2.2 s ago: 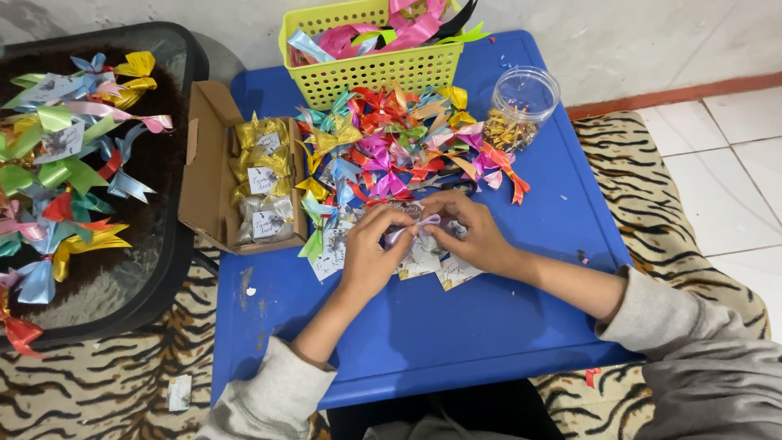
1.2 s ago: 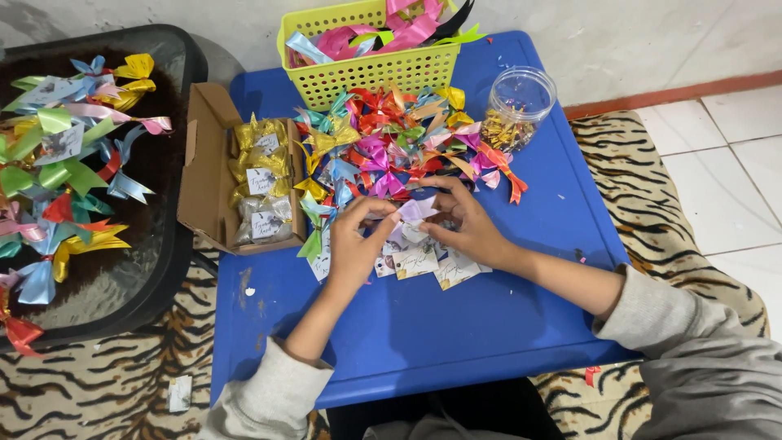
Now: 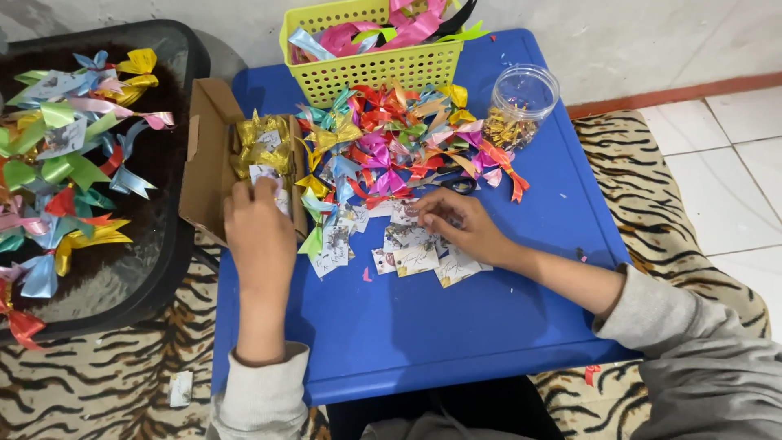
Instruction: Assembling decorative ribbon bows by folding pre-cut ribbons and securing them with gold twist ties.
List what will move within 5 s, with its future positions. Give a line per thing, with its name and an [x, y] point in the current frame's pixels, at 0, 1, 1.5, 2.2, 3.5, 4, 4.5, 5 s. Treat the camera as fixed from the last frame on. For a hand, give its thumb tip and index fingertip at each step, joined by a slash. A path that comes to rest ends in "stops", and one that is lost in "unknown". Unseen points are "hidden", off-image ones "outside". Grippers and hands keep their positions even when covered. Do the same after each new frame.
lavender ribbon bow with tag: [280, 199] hidden hidden [264, 217] stops
pink satin ribbon: hidden hidden hidden hidden [388, 88] [412, 232] [399, 203] [405, 187]
left hand: [266, 210]/[271, 192] [270, 217]/[267, 212] [273, 208]/[271, 178] [407, 227]/[418, 209] [385, 219]/[384, 190] [409, 234]/[404, 234] [369, 210]/[372, 219] [370, 210]/[364, 193]
right hand: [424, 217]/[411, 206] [424, 220]/[412, 221] [424, 221]/[414, 226] [423, 223]/[415, 225] [414, 71]/[418, 93] [418, 224]/[413, 220] [435, 183]/[432, 199] [461, 192]/[456, 202]

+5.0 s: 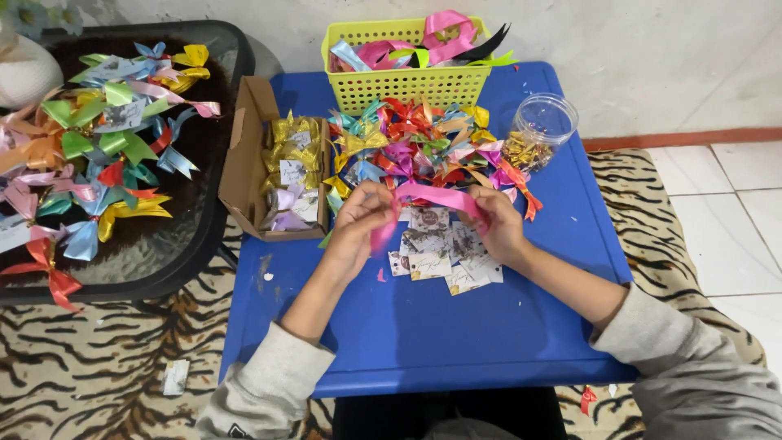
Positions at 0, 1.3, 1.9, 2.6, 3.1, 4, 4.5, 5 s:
pink satin ribbon: [428, 194] [424, 186] [424, 191] [427, 205] [417, 209] [428, 225] stops
left hand: [394, 211]/[390, 195] [409, 214]/[408, 208] [421, 224]/[414, 212] [441, 241]/[425, 216] [430, 227]/[422, 208] [433, 231]/[427, 218] [429, 230]/[424, 218] [426, 226]/[423, 216]
right hand: [479, 205]/[473, 214] [448, 220]/[446, 213] [441, 234]/[439, 226] [436, 231]/[441, 226] [428, 239]/[426, 234] [433, 233]/[436, 230] stops

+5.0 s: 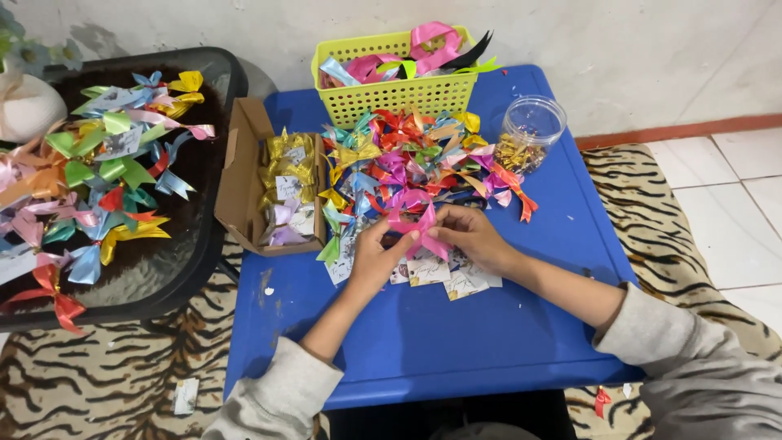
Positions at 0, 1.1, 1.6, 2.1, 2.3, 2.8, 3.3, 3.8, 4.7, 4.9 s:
pink satin ribbon: [420, 230] [418, 227] [419, 225] [420, 228] [420, 228] [431, 236] [431, 240] [426, 243] [432, 245] [433, 244]
left hand: [419, 233]/[416, 223] [419, 234]/[417, 226] [421, 234]/[419, 224] [422, 235]/[420, 227] [423, 236]/[421, 228] [429, 240]/[428, 235] [427, 245]/[428, 242] [428, 243]/[425, 240] [422, 246]/[430, 234] [430, 247]/[430, 234]
right hand: [423, 236]/[427, 234] [424, 236]/[428, 232] [425, 234]/[431, 230] [430, 236]/[433, 232] [428, 237]/[431, 232] [454, 189]/[432, 212] [434, 219]/[434, 228] [423, 239]/[423, 239] [428, 241]/[428, 230] [429, 239]/[427, 230]

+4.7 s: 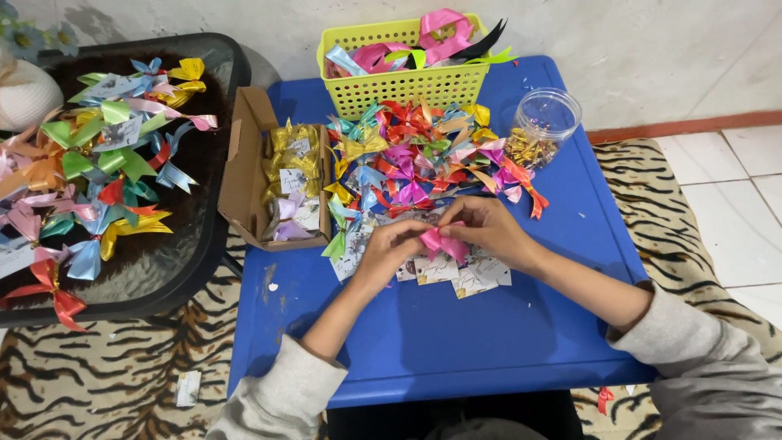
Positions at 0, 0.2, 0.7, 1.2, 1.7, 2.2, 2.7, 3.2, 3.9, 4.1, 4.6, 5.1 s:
pink satin ribbon: [441, 243] [442, 242] [440, 241] [441, 242] [431, 230] stops
left hand: [431, 244]/[439, 232] [440, 245]/[439, 232] [430, 236]/[438, 232] [438, 242]/[438, 235] [424, 229]/[426, 226] [424, 226]/[426, 223] [429, 231]/[430, 231] [429, 231]/[432, 231] [427, 228]/[430, 229] [420, 227]/[423, 228] stops
right hand: [437, 238]/[438, 228] [439, 236]/[437, 228] [439, 238]/[438, 228] [438, 242]/[437, 229] [433, 250]/[429, 213] [435, 234]/[431, 221] [441, 221]/[437, 226] [435, 225]/[433, 220] [434, 233]/[434, 209] [448, 204]/[448, 186] [530, 97]/[536, 132] [498, 102]/[518, 153]

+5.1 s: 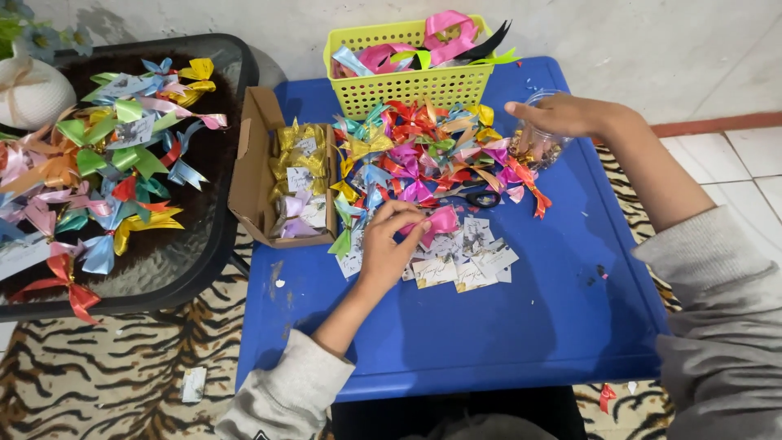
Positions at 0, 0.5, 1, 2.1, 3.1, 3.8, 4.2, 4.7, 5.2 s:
pink satin ribbon: [437, 224] [433, 220] [422, 205] [446, 221] stops
left hand: [426, 223]/[428, 223] [424, 224]/[425, 218] [412, 210]/[414, 211] [431, 223]/[434, 221] [440, 225]/[443, 222] [435, 223]/[438, 223] [435, 224]/[438, 224] [436, 224]/[440, 223] [441, 226]/[442, 224]
right hand: [503, 101]/[522, 152] [543, 119]/[544, 124] [453, 235]/[445, 230] [444, 231]/[440, 223] [440, 233]/[443, 229] [443, 232]/[447, 234] stops

